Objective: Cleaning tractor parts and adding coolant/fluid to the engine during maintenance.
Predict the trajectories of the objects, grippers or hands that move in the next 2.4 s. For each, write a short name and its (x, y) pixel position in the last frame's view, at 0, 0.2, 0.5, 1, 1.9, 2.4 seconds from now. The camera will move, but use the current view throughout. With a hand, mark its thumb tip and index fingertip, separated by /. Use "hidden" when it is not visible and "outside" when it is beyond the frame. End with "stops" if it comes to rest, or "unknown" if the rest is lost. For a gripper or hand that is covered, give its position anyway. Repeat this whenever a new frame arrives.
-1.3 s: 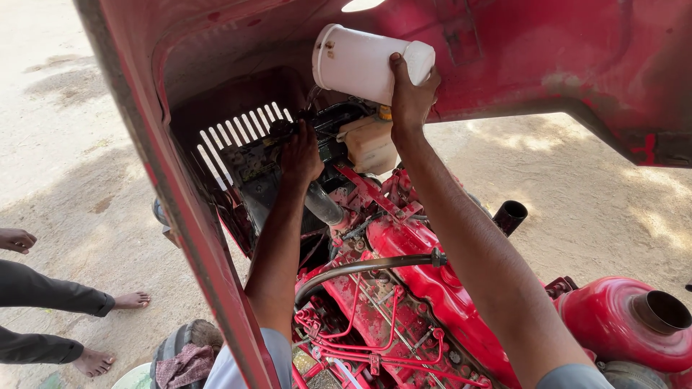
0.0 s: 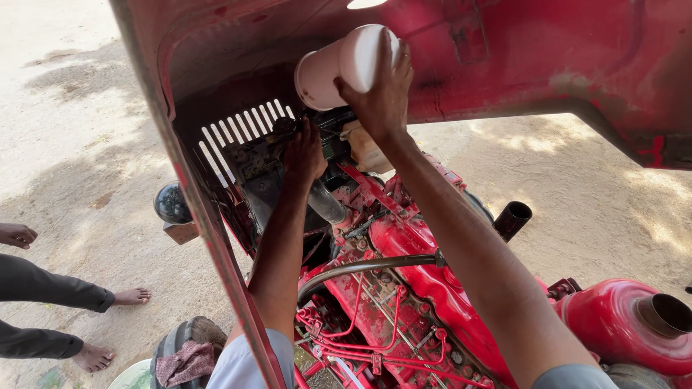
white plastic container: (344, 68) (367, 68) (405, 107) (323, 285) (127, 367) (158, 362)
maroon checkered rag: (186, 363) (186, 363) (186, 363) (186, 363) (207, 328) (221, 380)
left hand: (316, 157)/(312, 122) (320, 157)/(314, 122) (332, 137)/(324, 120) (274, 273)/(293, 261) (160, 368)/(157, 369) (236, 381)/(241, 362)
right hand: (336, 85)/(389, 29) (365, 75)/(431, 40) (452, 105)/(446, 124) (370, 234)/(371, 226) (230, 338)/(237, 313) (224, 380)/(226, 370)

